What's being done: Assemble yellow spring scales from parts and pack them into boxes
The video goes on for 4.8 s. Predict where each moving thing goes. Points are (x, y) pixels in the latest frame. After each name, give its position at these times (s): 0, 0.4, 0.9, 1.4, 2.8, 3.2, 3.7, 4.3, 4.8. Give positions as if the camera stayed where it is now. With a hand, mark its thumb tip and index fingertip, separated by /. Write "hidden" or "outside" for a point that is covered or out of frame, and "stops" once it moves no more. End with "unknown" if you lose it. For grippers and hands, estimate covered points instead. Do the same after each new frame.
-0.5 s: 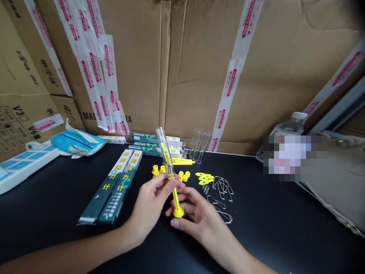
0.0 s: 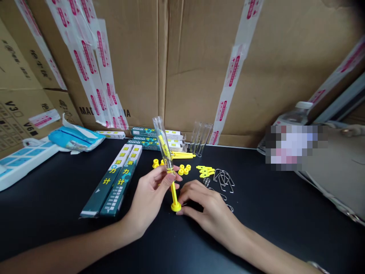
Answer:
clear plastic scale tube: (163, 144) (152, 140) (164, 148) (169, 156) (175, 160) (174, 161) (173, 165) (174, 167) (173, 168)
yellow scale rod with spring and hook: (172, 183) (166, 174) (171, 173) (173, 168) (177, 169) (176, 170) (176, 173) (177, 177) (176, 177)
left hand: (177, 171)/(179, 169) (169, 163)/(171, 162) (178, 173)/(181, 173) (183, 178)/(186, 180) (186, 184)/(188, 186) (186, 184)/(189, 179) (184, 183)/(186, 176) (185, 187)/(186, 183) (186, 185)/(187, 182)
right hand: (177, 211)/(178, 208) (175, 210)/(175, 203) (174, 200)/(175, 209) (175, 196)/(178, 191) (181, 189)/(189, 185) (178, 199)/(184, 182) (177, 196)/(176, 196) (178, 196)/(181, 204) (179, 193)/(177, 211)

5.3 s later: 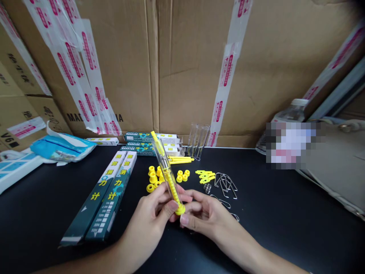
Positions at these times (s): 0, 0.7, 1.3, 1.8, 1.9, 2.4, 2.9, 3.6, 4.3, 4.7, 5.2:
clear plastic scale tube: (169, 176) (170, 179) (164, 180) (171, 182) (168, 182) (170, 181) (181, 190) (185, 189) (181, 190) (179, 190) (178, 190)
yellow scale rod with spring and hook: (172, 186) (173, 190) (169, 190) (173, 192) (171, 192) (171, 190) (179, 199) (181, 198) (173, 194) (173, 194) (170, 195)
yellow flanged end cap: (161, 178) (161, 178) (161, 178) (161, 178) (161, 178) (161, 178) (161, 178) (161, 176) (210, 168) (215, 166) (207, 170)
left hand: (187, 196)/(186, 193) (185, 198)/(187, 198) (180, 198)/(182, 200) (182, 202)/(187, 199) (181, 201)/(186, 198) (181, 197)/(187, 187) (181, 211)/(189, 189) (184, 208)/(193, 201) (171, 192)/(172, 212) (169, 195)/(170, 210) (172, 195)/(175, 201)
right hand: (175, 225)/(173, 204) (175, 216)/(176, 232) (180, 216)/(178, 193) (174, 224)/(178, 197) (174, 223)/(178, 197) (182, 218)/(176, 193) (174, 179)/(172, 175) (162, 180)/(164, 173) (209, 167)/(209, 166) (212, 169)/(207, 161) (208, 171)/(203, 159)

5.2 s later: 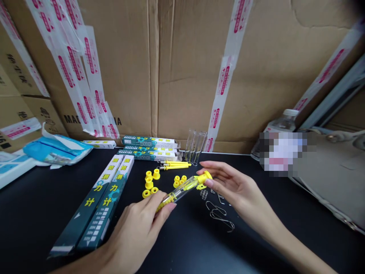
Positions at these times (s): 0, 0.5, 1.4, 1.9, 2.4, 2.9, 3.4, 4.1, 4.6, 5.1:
clear plastic scale tube: (175, 196) (175, 200) (173, 204) (173, 206) (173, 206) (172, 206) (172, 210) (170, 205) stops
yellow scale rod with spring and hook: (167, 202) (166, 206) (163, 212) (162, 215) (162, 214) (161, 215) (163, 217) (162, 213) stops
yellow flanged end cap: (204, 177) (201, 181) (195, 183) (196, 185) (195, 187) (192, 190) (193, 192) (190, 187) stops
left hand: (168, 202)/(172, 208) (169, 206)/(171, 213) (173, 208)/(181, 191) (172, 210)/(178, 208) (171, 211)/(179, 209) (172, 211)/(179, 209) (174, 215)/(179, 198) (174, 211)/(183, 192) stops
right hand: (205, 178)/(200, 166) (202, 182)/(197, 170) (199, 184)/(192, 174) (200, 183)/(193, 174) (197, 183)/(193, 180) (196, 190)/(191, 183) (195, 194)/(190, 183) (210, 175)/(207, 170) (216, 202)/(222, 214) (216, 216)/(223, 222)

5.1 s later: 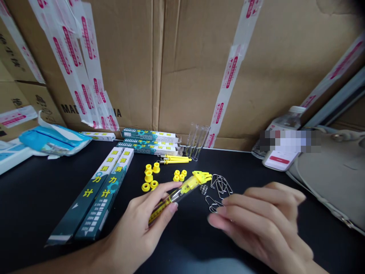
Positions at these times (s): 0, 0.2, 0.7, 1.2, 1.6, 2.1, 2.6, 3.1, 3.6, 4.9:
clear plastic scale tube: (171, 199) (172, 204) (176, 215) (175, 214) (173, 200) (171, 198) (172, 202) (171, 200) (169, 199) (171, 202)
yellow scale rod with spring and hook: (162, 206) (163, 212) (168, 219) (168, 219) (164, 208) (163, 206) (162, 210) (162, 209) (160, 207) (160, 213)
yellow flanged end cap: (194, 181) (200, 187) (208, 199) (207, 198) (198, 181) (195, 180) (198, 184) (197, 182) (194, 179) (194, 176)
small yellow adjusting nut: (184, 173) (184, 173) (184, 173) (184, 175) (201, 168) (200, 175) (203, 179) (201, 177) (197, 174) (200, 169)
left hand: (174, 204)/(182, 187) (176, 210)/(186, 192) (179, 222)/(193, 201) (180, 220)/(193, 201) (176, 206)/(185, 189) (175, 204)/(183, 188) (176, 208)/(184, 191) (175, 206)/(183, 190) (173, 203)/(181, 187) (159, 207)/(168, 188)
right hand: (218, 210)/(225, 216) (240, 188)/(234, 211) (203, 179)/(191, 167) (192, 183)/(183, 177) (206, 170)/(197, 165) (203, 177)/(196, 171) (204, 174)/(202, 185) (203, 178)/(196, 171) (199, 181)/(193, 167) (200, 173)/(194, 167)

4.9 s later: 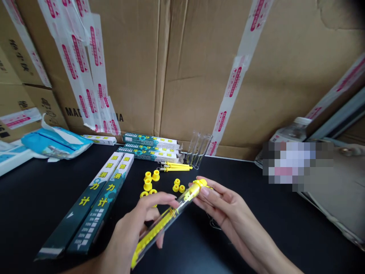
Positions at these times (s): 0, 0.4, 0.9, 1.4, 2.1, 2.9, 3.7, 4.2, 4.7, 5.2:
clear plastic scale tube: (170, 216) (174, 217) (179, 222) (183, 215) (187, 213) (182, 206) (186, 210) stops
yellow scale rod with spring and hook: (159, 228) (165, 228) (171, 232) (175, 224) (180, 222) (177, 217) (180, 219) stops
yellow flanged end cap: (195, 188) (199, 189) (203, 195) (207, 187) (206, 187) (198, 180) (206, 185) stops
small yellow adjusting nut: (202, 183) (206, 182) (211, 188) (216, 179) (228, 192) (220, 183) (212, 178) stops
left hand: (157, 221)/(168, 200) (169, 235)/(177, 194) (177, 245)/(186, 207) (180, 225)/(185, 209) (189, 230)/(189, 231) (183, 221)/(186, 218) (186, 224)/(186, 231) stops
right hand: (202, 186)/(195, 178) (206, 187)/(200, 171) (210, 197)/(201, 173) (216, 188)/(209, 166) (211, 187)/(204, 169) (220, 172)/(211, 169) (216, 179)/(208, 167) (217, 180)/(211, 171) (211, 186)/(209, 171) (210, 186)/(210, 172)

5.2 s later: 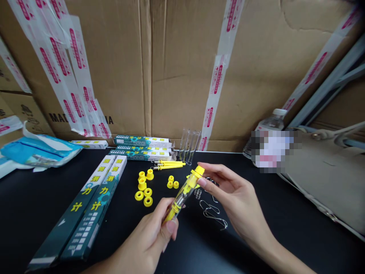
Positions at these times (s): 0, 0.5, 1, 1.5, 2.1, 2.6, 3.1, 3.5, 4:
right hand: (199, 178)/(198, 166) (199, 178)/(202, 168) (197, 178)/(197, 173) (197, 178)/(194, 164) (198, 179)/(194, 164) (198, 180)/(198, 170) (197, 182)/(194, 172) (197, 186)/(197, 176) (198, 182)/(193, 168)

